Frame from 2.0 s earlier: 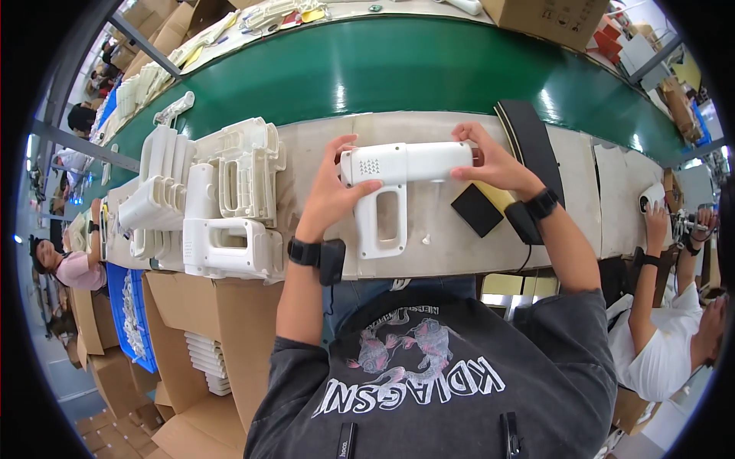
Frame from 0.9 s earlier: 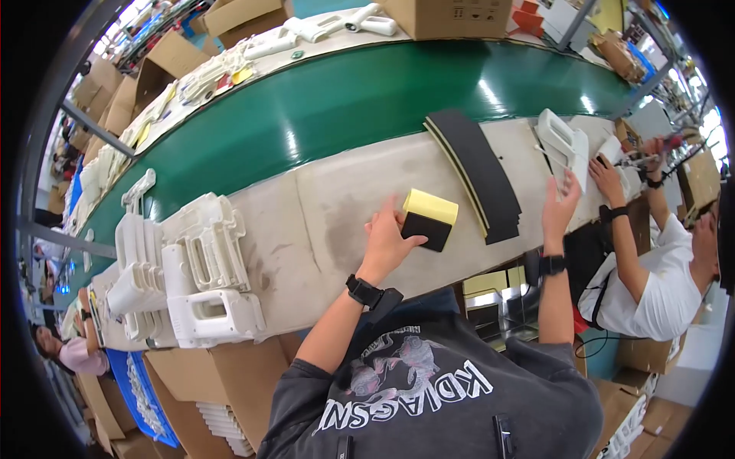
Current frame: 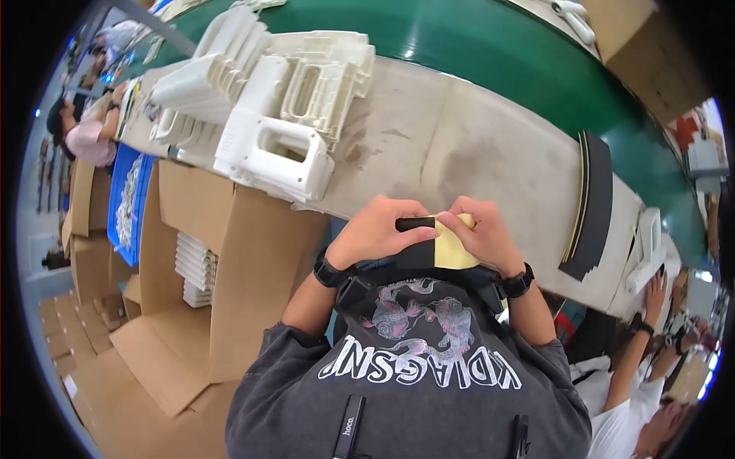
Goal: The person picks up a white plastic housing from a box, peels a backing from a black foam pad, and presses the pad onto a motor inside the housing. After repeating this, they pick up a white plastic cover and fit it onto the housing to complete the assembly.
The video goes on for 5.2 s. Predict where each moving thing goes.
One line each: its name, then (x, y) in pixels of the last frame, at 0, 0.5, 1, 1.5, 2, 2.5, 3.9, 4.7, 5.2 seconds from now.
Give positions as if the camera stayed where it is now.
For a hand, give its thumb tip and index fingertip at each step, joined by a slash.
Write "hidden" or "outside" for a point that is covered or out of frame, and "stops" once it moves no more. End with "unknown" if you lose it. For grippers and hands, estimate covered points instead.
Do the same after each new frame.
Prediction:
black foam pad sheet: (416, 241) (445, 198) (444, 193) (445, 198) (457, 194) (441, 214) (441, 205) (444, 218) (447, 212)
yellow backing paper: (455, 243) (509, 352) (442, 437) hidden hidden hidden hidden hidden hidden
left hand: (433, 238)/(429, 226) (426, 162)/(429, 160) (433, 172)/(440, 150) (437, 195)/(437, 181) (437, 212)/(440, 193) (441, 209)/(442, 193) (443, 200)/(444, 193) (445, 213)/(449, 205) (454, 221)/(454, 199)
right hand: (443, 222)/(445, 221) (521, 338)/(517, 338) (440, 414)/(440, 412) (492, 228)/(491, 219) (475, 216)/(478, 203) (462, 215)/(462, 203) (462, 210)/(471, 203) (462, 217)/(476, 204) (464, 213)/(478, 203)

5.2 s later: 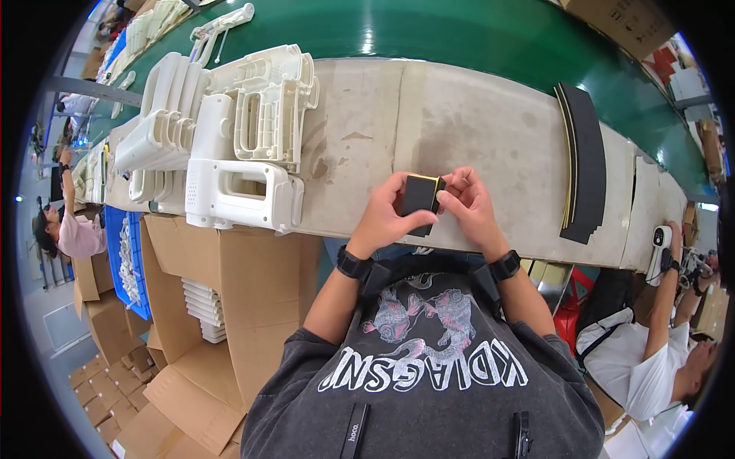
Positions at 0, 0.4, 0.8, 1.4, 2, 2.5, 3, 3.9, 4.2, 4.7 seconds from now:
black foam pad sheet: (420, 202) (419, 195) (419, 193) (419, 192) (423, 190) (426, 185) stops
left hand: (432, 207)/(427, 185) (427, 207)/(419, 179) (427, 202)/(418, 169) (426, 200)/(419, 175) (430, 198)/(423, 173) stops
right hand: (441, 195)/(452, 182) (448, 187)/(452, 179) (450, 185)/(444, 167) (452, 183)/(442, 169) (451, 186)/(444, 169) (457, 181)/(449, 164) stops

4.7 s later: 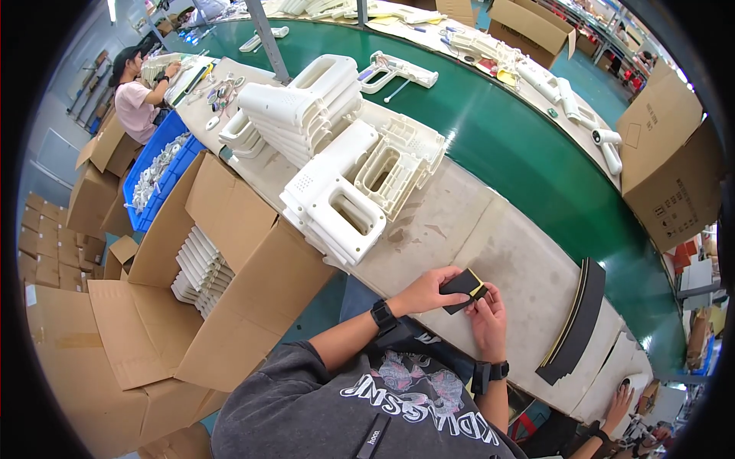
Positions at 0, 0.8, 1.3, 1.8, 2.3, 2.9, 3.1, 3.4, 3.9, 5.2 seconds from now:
black foam pad sheet: (462, 290) (462, 290) (464, 289) (455, 293) (453, 292) (453, 292) (454, 293) (453, 292) (453, 294) (450, 300)
white housing with motor: (396, 71) (396, 71) (396, 71) (396, 71) (396, 71) (396, 71) (396, 71) (396, 71) (396, 71) (423, 83)
right hand: (480, 300)/(483, 282) (480, 300)/(482, 282) (478, 299)/(480, 283) (468, 302)/(469, 286) (467, 300)/(468, 284) (467, 300)/(468, 284) (467, 301)/(468, 285) (467, 301)/(469, 285) (467, 302)/(469, 287) (401, 119)/(406, 104)

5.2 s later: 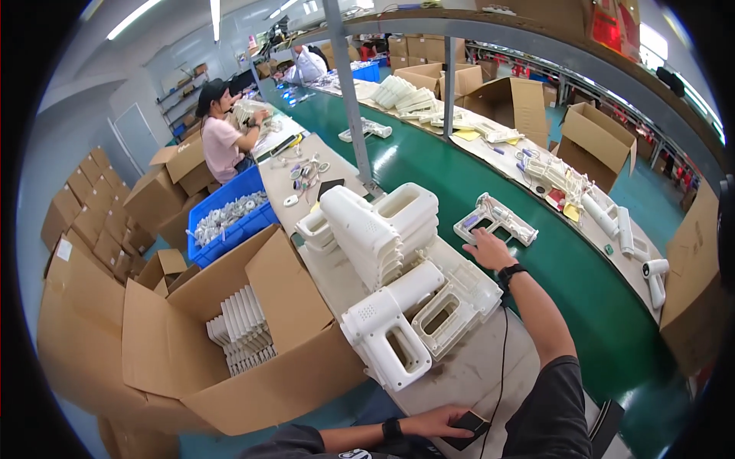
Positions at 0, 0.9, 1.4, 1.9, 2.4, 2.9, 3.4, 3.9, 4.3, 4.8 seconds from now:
black foam pad sheet: (467, 429) (463, 422) (428, 421) (452, 428) (441, 427) (435, 426) (454, 426) (445, 426) (449, 418) (446, 416)
white housing with motor: (494, 221) (569, 297) (522, 410) stops
small black foam piece: hidden hidden hidden (472, 428) (537, 408) (529, 400) stops
small black foam piece: hidden hidden hidden hidden hidden hidden hidden (459, 430) (471, 417) (504, 409)
left hand: (471, 435)/(483, 426) (464, 427)/(472, 418) (430, 427)/(443, 415) (456, 436)/(463, 423) (449, 432)/(457, 420) (443, 430)/(449, 418) (460, 430)/(466, 417) (449, 427)/(458, 416) (451, 421)/(459, 409) (448, 426)/(454, 405)
right hand: (468, 248)/(474, 233) (533, 324)/(539, 314) (477, 440)/(480, 434) (476, 444)/(488, 431) (529, 416)/(539, 403) (526, 406)/(534, 394) (459, 441)/(471, 430) (459, 443)/(469, 426) (473, 429)/(484, 414) (496, 422)/(510, 410)

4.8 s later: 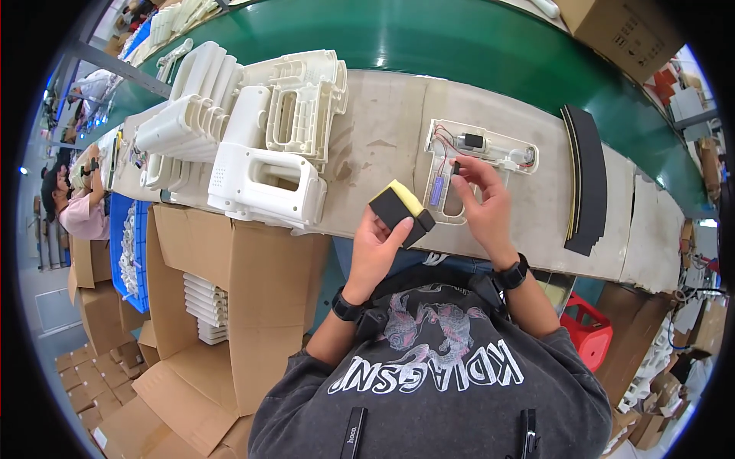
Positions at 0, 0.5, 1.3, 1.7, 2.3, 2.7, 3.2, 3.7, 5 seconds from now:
black foam pad sheet: (401, 213) (386, 218) (390, 219) (453, 231) (537, 208) (541, 211) (535, 208) stops
white housing with motor: (473, 155) (473, 155) (473, 155) (473, 155) (473, 155) (473, 155) (473, 155) (473, 155) (523, 179)
small black foam piece: (456, 168) (446, 180) (441, 183) (437, 188) (437, 188) (437, 188) hidden hidden hidden
white plastic cover: (247, 164) (247, 164) (247, 164) (247, 164) (247, 167) (238, 152) (471, 153) (472, 155) (517, 167)
left hand: (408, 221)/(396, 196) (391, 223)/(380, 199) (393, 223)/(384, 198) (448, 269)/(442, 212) (256, 168)/(217, 134) (237, 168)/(201, 128) (456, 164)/(486, 123) (460, 167)/(490, 132) (502, 176)/(519, 108)
right hand: (455, 182)/(459, 160) (462, 192)/(441, 183) (468, 199)/(437, 195) (477, 240)/(471, 201) (544, 206)/(542, 194) (547, 210)/(545, 200) (527, 172)/(534, 129) (522, 173)/(526, 137) (584, 183)/(575, 172)

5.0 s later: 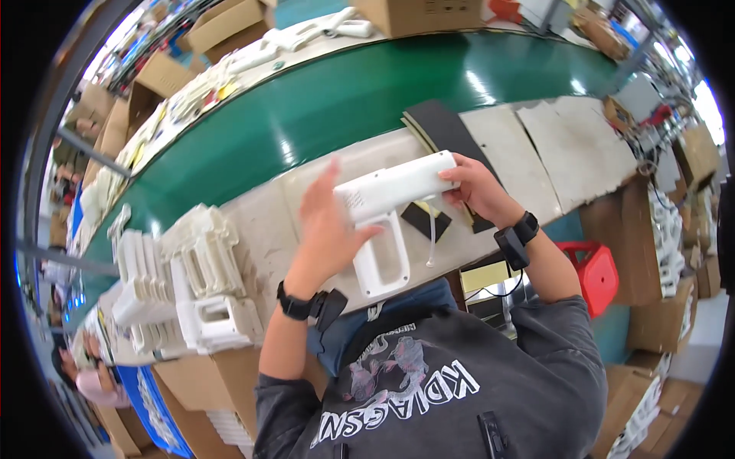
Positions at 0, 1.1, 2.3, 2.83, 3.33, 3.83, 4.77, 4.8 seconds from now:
black foam pad sheet: (426, 219) (427, 224) (339, 260) (344, 253) (344, 253) (340, 255) (295, 290) (295, 290)
white housing with motor: (390, 209) (557, 138) hidden hidden hidden hidden hidden hidden
white plastic cover: (385, 201) (558, 132) hidden hidden hidden hidden hidden hidden
stack of white plastic covers: hidden hidden (240, 430) (245, 429) (242, 431) (248, 439) (194, 368) (192, 360)
left hand: (365, 222)/(334, 164) (424, 239)/(405, 213) (251, 426)/(252, 445) (257, 423)/(261, 439) (255, 422)/(256, 443) (259, 436)/(258, 449) (200, 414)/(192, 377) (197, 405)/(190, 367)
right hand: (447, 170)/(437, 165) (570, 162)/(576, 154) (346, 254)/(349, 242) (352, 248)/(353, 236) (350, 247)/(350, 234) (346, 250)/(347, 238) (297, 275)/(280, 244) (279, 287)/(263, 251)

